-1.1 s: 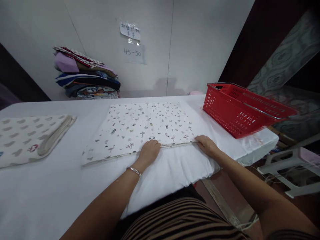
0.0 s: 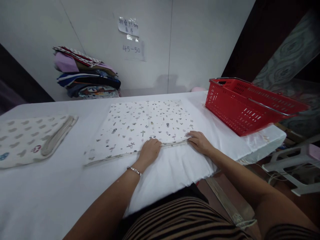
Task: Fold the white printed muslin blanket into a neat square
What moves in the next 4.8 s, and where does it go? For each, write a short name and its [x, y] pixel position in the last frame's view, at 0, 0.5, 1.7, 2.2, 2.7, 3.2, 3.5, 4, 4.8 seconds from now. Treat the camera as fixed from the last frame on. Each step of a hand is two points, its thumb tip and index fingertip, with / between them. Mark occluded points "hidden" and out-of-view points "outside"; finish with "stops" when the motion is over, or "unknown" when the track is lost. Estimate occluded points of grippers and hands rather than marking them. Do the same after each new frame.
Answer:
right hand: [190, 142]/[187, 141] [189, 143]/[187, 143] [200, 142]/[196, 140] [197, 142]/[194, 141] [198, 140]/[196, 142] [197, 142]/[195, 143] [197, 140]/[195, 142] [201, 142]/[198, 141] [206, 142]/[201, 138]

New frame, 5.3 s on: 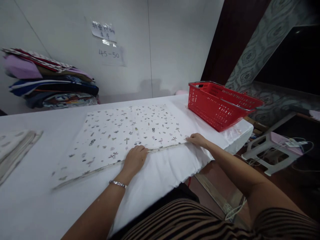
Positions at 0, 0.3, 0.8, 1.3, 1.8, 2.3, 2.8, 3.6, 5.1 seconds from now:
white printed muslin blanket: [127, 130] [127, 130] [127, 130] [128, 131] [134, 132] [134, 132] stops
left hand: [146, 152]/[148, 152] [146, 152]/[148, 153] [147, 152]/[148, 153] [145, 153]/[148, 153] [153, 155]/[154, 157] [154, 155]/[154, 157] [154, 155]/[154, 156] [154, 157]/[153, 158] [112, 174]/[119, 169]
right hand: [186, 139]/[191, 143] [186, 135]/[190, 138] [186, 141]/[191, 142] [187, 139]/[190, 140] [191, 138]/[192, 137] [192, 137]/[193, 138] [167, 152]/[164, 152] [158, 156]/[156, 156] [137, 164]/[135, 164]

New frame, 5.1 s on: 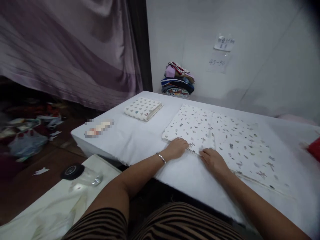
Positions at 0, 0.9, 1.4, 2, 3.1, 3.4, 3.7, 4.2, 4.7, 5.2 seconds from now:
left hand: [183, 148]/[187, 148] [160, 137]/[165, 134] [162, 138]/[161, 139] [161, 139]/[161, 139] [161, 135]/[161, 134] [159, 136]/[159, 133] [160, 135]/[158, 131] [163, 131]/[159, 128] [171, 136]/[172, 132] [194, 122]/[191, 115]
right hand: [201, 156]/[199, 155] [186, 147]/[182, 146] [182, 146]/[179, 144] [182, 147]/[177, 145] [181, 148]/[176, 145] [182, 149]/[177, 148] [193, 153]/[191, 157] [219, 149]/[218, 141] [233, 144]/[236, 140] [208, 120]/[211, 116]

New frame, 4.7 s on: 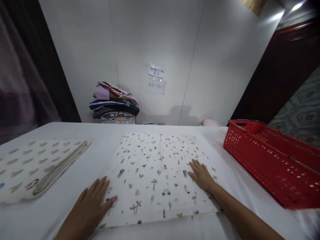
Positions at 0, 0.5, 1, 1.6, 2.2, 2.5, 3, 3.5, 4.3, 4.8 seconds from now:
white printed muslin blanket: [162, 163] [162, 166] [161, 167] [161, 168] [161, 167] [162, 166] [163, 165] [165, 168] [169, 178] [167, 177]
left hand: [109, 203]/[112, 190] [144, 160]/[139, 150] [144, 147]/[139, 141] [144, 140]/[139, 136] [143, 140]/[138, 135] [132, 158]/[128, 150] [125, 185]/[122, 170] [112, 201]/[112, 185] [142, 225]/[144, 222] [143, 222]/[145, 220]
right hand: [188, 172]/[189, 163] [159, 151]/[162, 144] [163, 142]/[166, 137] [180, 138]/[183, 136] [186, 142]/[189, 138] [195, 158]/[196, 151] [204, 184]/[199, 175] [210, 189]/[207, 177] [170, 220]/[165, 214] [169, 219]/[164, 214]

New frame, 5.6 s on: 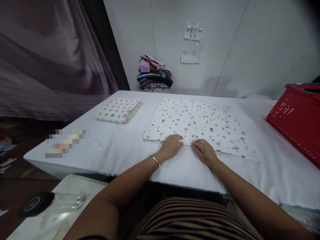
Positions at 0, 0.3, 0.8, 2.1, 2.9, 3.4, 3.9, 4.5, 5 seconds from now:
white printed muslin blanket: [195, 123] [195, 123] [194, 123] [195, 122] [191, 121] [188, 121] stops
right hand: [195, 146]/[190, 145] [194, 145]/[190, 145] [195, 146]/[190, 144] [193, 146]/[190, 148] [196, 149]/[193, 146] [264, 162]/[257, 158] [239, 154]/[235, 153] stops

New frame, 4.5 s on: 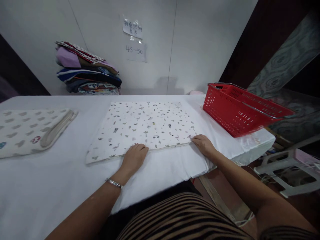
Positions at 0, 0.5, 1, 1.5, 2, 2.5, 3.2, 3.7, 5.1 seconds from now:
left hand: [145, 151]/[147, 152] [145, 151]/[147, 152] [145, 151]/[148, 152] [145, 151]/[147, 152] [145, 151]/[148, 151] [145, 151]/[148, 151] [146, 152]/[148, 151] [161, 149]/[161, 150] [171, 144]/[175, 144]
right hand: [194, 141]/[190, 141] [193, 143]/[190, 142] [194, 140]/[191, 140] [193, 143]/[190, 142] [193, 142]/[194, 143] [194, 143]/[193, 145] [195, 142]/[192, 141] [188, 143]/[184, 143] [183, 143]/[181, 143]

